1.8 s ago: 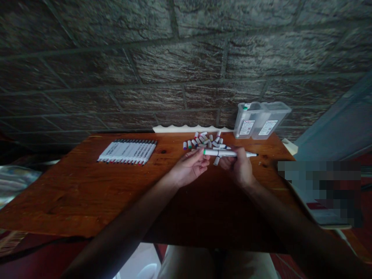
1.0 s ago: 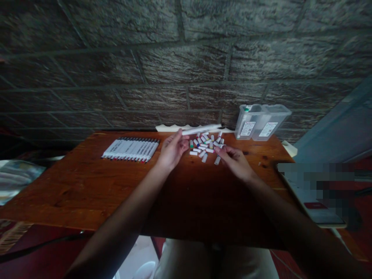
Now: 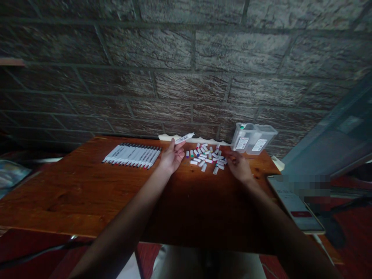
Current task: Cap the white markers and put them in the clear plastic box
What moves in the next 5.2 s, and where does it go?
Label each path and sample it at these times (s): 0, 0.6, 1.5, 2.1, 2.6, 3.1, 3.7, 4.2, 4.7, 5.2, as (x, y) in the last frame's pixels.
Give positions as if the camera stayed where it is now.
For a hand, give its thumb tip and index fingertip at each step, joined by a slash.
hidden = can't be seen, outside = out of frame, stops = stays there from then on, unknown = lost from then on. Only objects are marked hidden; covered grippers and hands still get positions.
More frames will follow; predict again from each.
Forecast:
white marker with green ends: (184, 138) (186, 142) (191, 139) (196, 148) (198, 147) (196, 147) (209, 157) (215, 168) (214, 163) (215, 165)
white cap with green top: hidden hidden hidden (228, 155) (227, 157) (226, 156) (225, 158) (231, 171) (225, 162) (228, 166)
left hand: (175, 139)/(179, 142) (178, 141)/(178, 143) (181, 140)/(179, 138) (195, 148)/(191, 144) (194, 146)/(191, 142) (189, 142)/(187, 142) (203, 160)/(202, 156) (210, 172)/(212, 168) stops
right hand: (228, 158)/(224, 153) (216, 155)/(211, 153) (210, 153)/(206, 151) (227, 159)/(229, 152) (226, 160)/(227, 154) (225, 160)/(225, 154) (227, 160)/(225, 155) (246, 149)/(231, 155) (238, 153)/(242, 166) (242, 151)/(234, 152)

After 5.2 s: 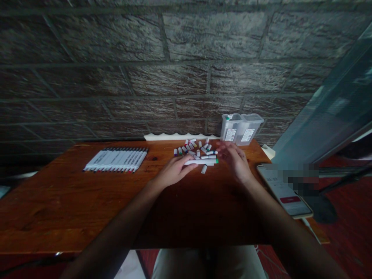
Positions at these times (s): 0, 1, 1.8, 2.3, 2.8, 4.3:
white marker with green ends: (201, 162) (212, 172) (195, 159) (195, 160) (194, 160) (210, 179)
white cap with green top: (214, 161) (227, 173) (217, 172) (220, 150) (216, 153) (223, 179)
left hand: (196, 167)/(197, 166) (207, 177)/(208, 172) (191, 161)/(192, 158) (193, 164)/(196, 159) (194, 164)/(196, 158) (208, 184)/(208, 179)
right hand: (225, 144)/(218, 146) (231, 141)/(222, 155) (217, 177)/(220, 175) (219, 152)/(220, 148) (215, 155)/(219, 151) (224, 148)/(222, 167)

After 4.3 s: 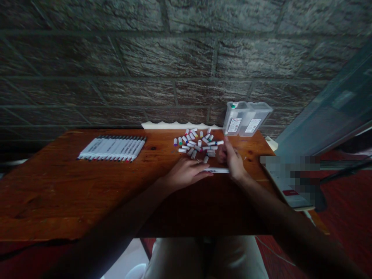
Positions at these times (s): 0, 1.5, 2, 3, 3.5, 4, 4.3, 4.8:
white marker with green ends: (212, 170) (201, 150) (223, 137) (231, 126) (210, 134) (211, 135) (206, 137) (204, 136)
white cap with green top: (226, 170) (213, 149) (240, 133) (246, 130) (228, 134) (233, 134) (224, 139) (225, 139)
left hand: (210, 175)/(209, 170) (196, 155)/(199, 148) (199, 155)/(200, 148) (196, 155)/(199, 142) (191, 145)/(188, 130) (189, 141)/(188, 133) (186, 139)/(186, 130) (182, 136)/(181, 127)
right hand: (230, 137)/(226, 157) (219, 143)/(214, 140) (245, 127)/(242, 134) (251, 126)/(248, 131) (235, 134)/(231, 132) (232, 137)/(229, 133) (230, 140)/(227, 137) (225, 143)/(223, 137)

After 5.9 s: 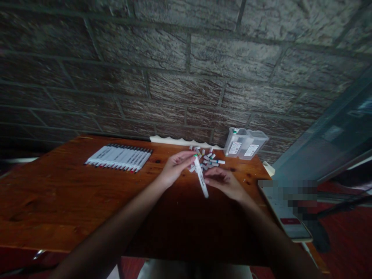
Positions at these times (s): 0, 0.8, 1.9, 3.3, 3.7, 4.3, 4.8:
white marker with green ends: (201, 177) hidden (232, 140) (235, 142) stops
left hand: (195, 159)/(197, 153) (195, 156)/(197, 156) (192, 154)/(194, 155) (192, 155)/(194, 156) (193, 157)/(195, 159) (152, 153)/(148, 155) unknown

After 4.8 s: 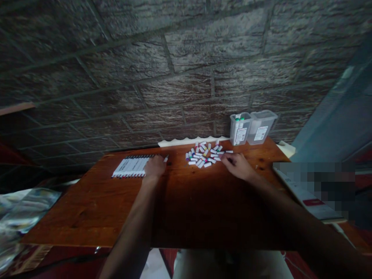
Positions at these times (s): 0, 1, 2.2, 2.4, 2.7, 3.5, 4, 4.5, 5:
white marker with gray neck: hidden (194, 159) (199, 162) (201, 161) (215, 149) (224, 149) (228, 150) stops
white marker cap: hidden hidden hidden hidden hidden (199, 158) (199, 155) (194, 153) (201, 158)
right hand: (221, 158)/(228, 166) (221, 159)/(234, 163) (207, 174)/(216, 172) (208, 172)/(217, 168) (218, 156)/(219, 151) (222, 151)/(223, 155) (225, 150)/(226, 153) (227, 150)/(228, 153) (222, 153)/(221, 151)

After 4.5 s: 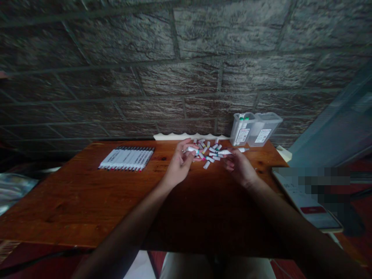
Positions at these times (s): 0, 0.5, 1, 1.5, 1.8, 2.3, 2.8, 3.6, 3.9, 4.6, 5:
white marker with gray neck: (234, 151) (235, 152) (233, 158) (229, 161) (240, 151) (236, 156) (228, 161) (243, 148) (236, 150) (239, 148) (245, 152)
white marker cap: (192, 150) (200, 156) (202, 159) (201, 160) (200, 158) (201, 158) (202, 159) (204, 158) (205, 162) (199, 160) (199, 157)
left hand: (196, 153)/(193, 140) (204, 160)/(205, 155) (204, 163)/(207, 157) (204, 163)/(206, 157) (204, 162)/(204, 155) (204, 163)/(205, 156) (205, 164)/(206, 158) (208, 165)/(208, 159) (210, 169)/(208, 162) (201, 163)/(203, 159) (201, 162)/(200, 157)
right hand: (228, 150)/(229, 153) (224, 153)/(222, 151) (218, 161)/(217, 156) (218, 163)/(214, 155) (228, 152)/(226, 148) (221, 158)/(220, 152) (215, 165)/(211, 159) (229, 149)/(228, 152) (233, 149)/(231, 150) (236, 141)/(237, 148) (237, 147)/(244, 154)

